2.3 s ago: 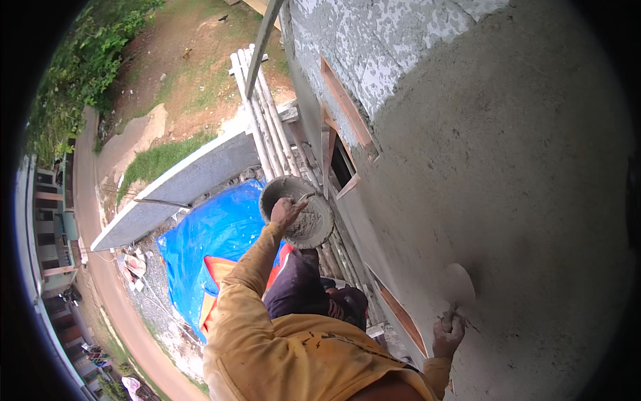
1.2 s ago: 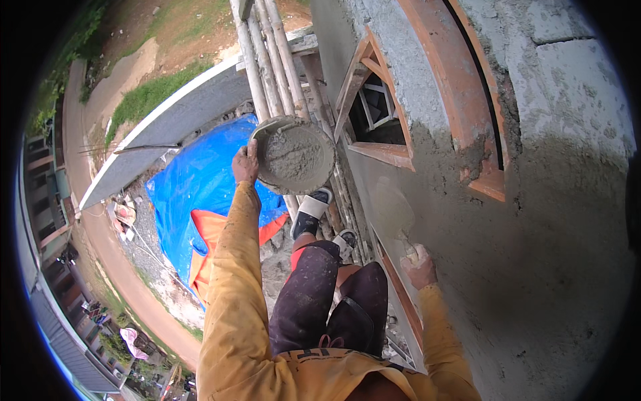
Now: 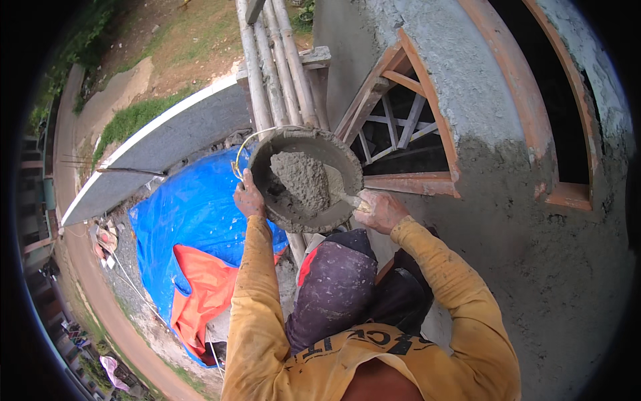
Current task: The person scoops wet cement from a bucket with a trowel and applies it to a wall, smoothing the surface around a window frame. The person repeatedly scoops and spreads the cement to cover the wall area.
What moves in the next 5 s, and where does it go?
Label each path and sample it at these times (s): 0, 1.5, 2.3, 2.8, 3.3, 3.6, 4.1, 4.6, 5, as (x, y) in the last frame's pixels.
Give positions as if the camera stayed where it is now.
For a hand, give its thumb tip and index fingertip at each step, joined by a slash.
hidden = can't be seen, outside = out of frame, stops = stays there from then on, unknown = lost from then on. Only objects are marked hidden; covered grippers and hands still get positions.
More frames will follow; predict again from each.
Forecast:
wooden-handled trowel: (327, 187) (332, 192) (400, 172) (312, 195) (387, 95) (417, 167) (311, 198) (366, 155) (445, 189)
right hand: (359, 214)/(364, 200) (357, 221)/(362, 209) (425, 217)/(430, 205) (337, 215)/(340, 205) (417, 132)/(410, 130) (442, 215)/(444, 200) (337, 214)/(341, 205) (424, 206)/(416, 194) (463, 238)/(465, 226)

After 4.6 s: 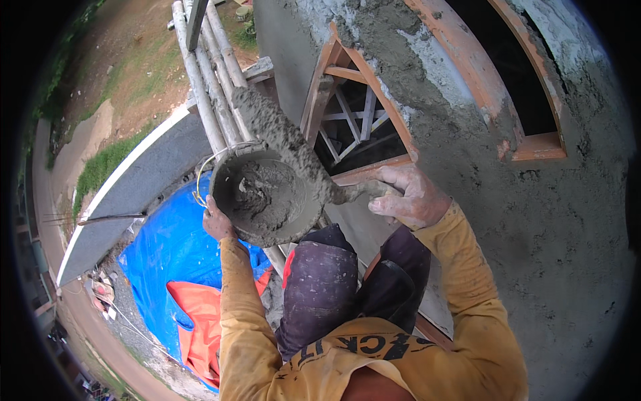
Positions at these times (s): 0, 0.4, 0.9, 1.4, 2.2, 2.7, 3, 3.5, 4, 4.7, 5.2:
grey cement bucket: (267, 193) (268, 197) (268, 194) (269, 192) (282, 183) (270, 195) (269, 197) (285, 183) (271, 193) stops
wooden-handled trowel: (306, 160) (402, 174) (274, 211) (343, 182) (282, 193) (271, 156) (377, 51) (290, 196) (269, 160) (342, 53) (401, 41)
left hand: (206, 197)/(217, 202) (210, 201)/(217, 206) (210, 198)/(220, 209) (209, 194)/(218, 200) (234, 180)/(241, 199) (213, 202)/(222, 211) (210, 202)/(219, 210) (240, 181)/(245, 197) (214, 201)/(224, 213) stops
right hand: (375, 199)/(367, 187) (431, 220)/(433, 207) (300, 223)/(303, 214) (394, 217)/(385, 213) (306, 202)/(306, 193) (319, 176)/(328, 168) (397, 82)/(391, 85) (311, 207)/(312, 200) (317, 178)/(325, 164) (363, 90)/(370, 84) (416, 85)/(418, 90)

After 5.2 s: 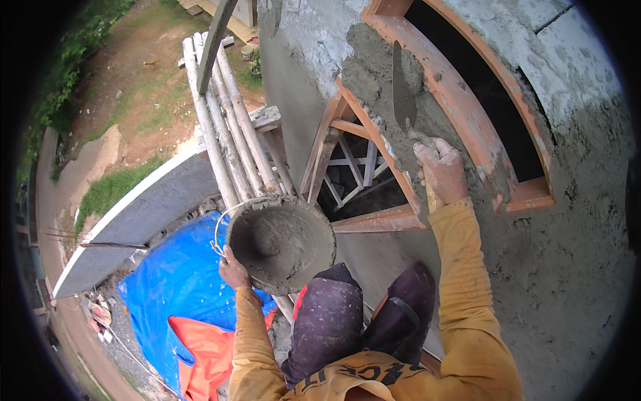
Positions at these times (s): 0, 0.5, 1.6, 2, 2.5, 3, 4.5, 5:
grey cement bucket: (280, 245) (279, 246) (298, 233) (283, 240) (279, 244) stops
wooden-handled trowel: (406, 102) (386, 178) (319, 240) (351, 151) (380, 149) (383, 115) (372, 217) (416, 213)
left hand: (225, 246)/(234, 256) (223, 248)/(233, 260) (247, 228)/(252, 243) (227, 238)/(236, 249) (223, 243)/(232, 254) (221, 244)/(231, 255) (223, 244)/(230, 253) (223, 242)/(230, 247)
right hand: (420, 147)/(420, 149) (438, 221)/(444, 198) (345, 258)/(347, 249) (382, 177)/(376, 180) (377, 196)/(382, 189) (379, 153)/(384, 155) (418, 264)/(412, 258) (414, 260)/(420, 254)

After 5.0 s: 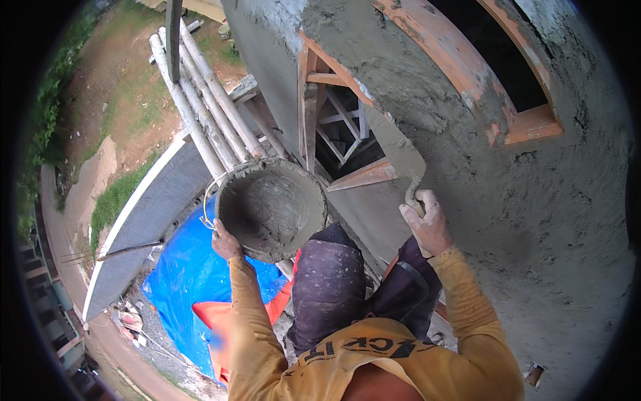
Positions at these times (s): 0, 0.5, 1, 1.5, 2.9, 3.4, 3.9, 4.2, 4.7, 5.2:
wooden-handled trowel: (403, 155) (434, 119) (421, 183) (364, 191) (383, 144) (452, 157) (355, 100) (355, 87) (342, 60) (293, 30)
left hand: (215, 220)/(224, 223) (212, 220)/(220, 223) (213, 219)/(221, 222) (218, 220)/(227, 229) (215, 222)/(225, 228) (216, 224)/(227, 229) (216, 225)/(227, 229) (216, 224)/(228, 230) (220, 222)/(229, 228) (220, 227)/(231, 235)
right hand: (407, 207)/(414, 200) (424, 166)/(425, 165) (425, 215)/(428, 213) (390, 215)/(396, 210) (384, 187)/(395, 180) (435, 207)/(439, 197) (351, 132)/(364, 128) (353, 119)/(365, 115) (335, 86)/(348, 85) (302, 65)/(316, 63)

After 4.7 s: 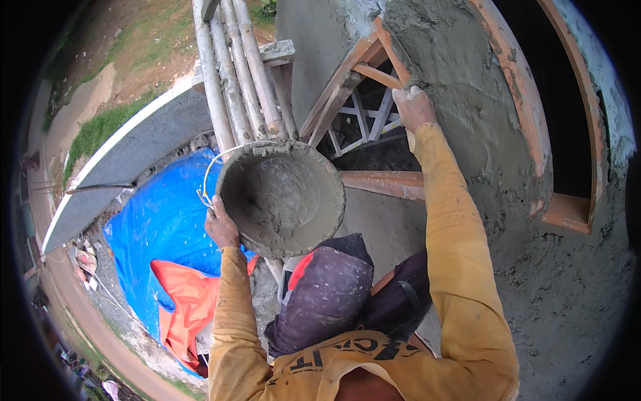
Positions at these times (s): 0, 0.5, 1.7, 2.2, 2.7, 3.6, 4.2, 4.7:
grey cement bucket: (280, 198) (276, 203) (279, 204) (275, 202) (270, 200) (274, 199) (295, 194) (276, 198)
wooden-handled trowel: (409, 66) (371, 14) (371, 16) (353, 86) (407, 170) (461, 194) (298, 205) (322, 199)
left hand: (214, 197)/(221, 204) (212, 203)/(221, 213) (214, 204)/(223, 214) (212, 202)/(219, 208) (208, 199)/(213, 202) (210, 197)/(219, 203) (237, 193)/(239, 208) (212, 203)/(221, 213)
right hand: (393, 90)/(402, 93) (367, 54)/(378, 57) (351, 36)/(359, 42) (351, 134)/(363, 138) (411, 204)/(417, 208) (442, 240)/(440, 240) (324, 216)/(331, 208) (376, 238)/(374, 214)

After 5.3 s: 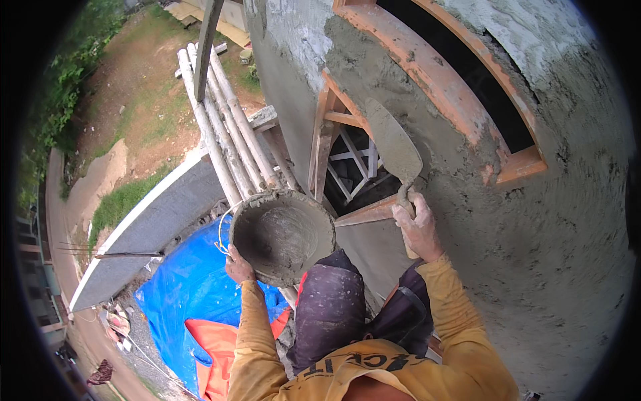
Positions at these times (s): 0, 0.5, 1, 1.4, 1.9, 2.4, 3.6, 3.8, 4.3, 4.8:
grey cement bucket: (282, 238) (281, 237) (280, 237) (279, 237) (277, 240) (295, 230) (284, 237) stops
wooden-handled trowel: (399, 155) (418, 134) (414, 141) (381, 113) (430, 167) (294, 230) (365, 130) (377, 134) (367, 163) (398, 127)
left hand: (229, 246)/(237, 252) (228, 245)/(237, 254) (227, 245)/(235, 252) (228, 244)/(235, 251) (227, 247)/(236, 252) (246, 235)/(252, 250) (228, 242)/(237, 251) stops
right hand: (397, 208)/(402, 200) (409, 178)/(410, 179) (391, 187)/(387, 183) (375, 159)/(381, 160) (421, 222)/(418, 218) (312, 242)/(318, 233) (352, 158)/(358, 157) (372, 173)/(375, 175) (359, 193)/(364, 193) (386, 172)/(386, 174)

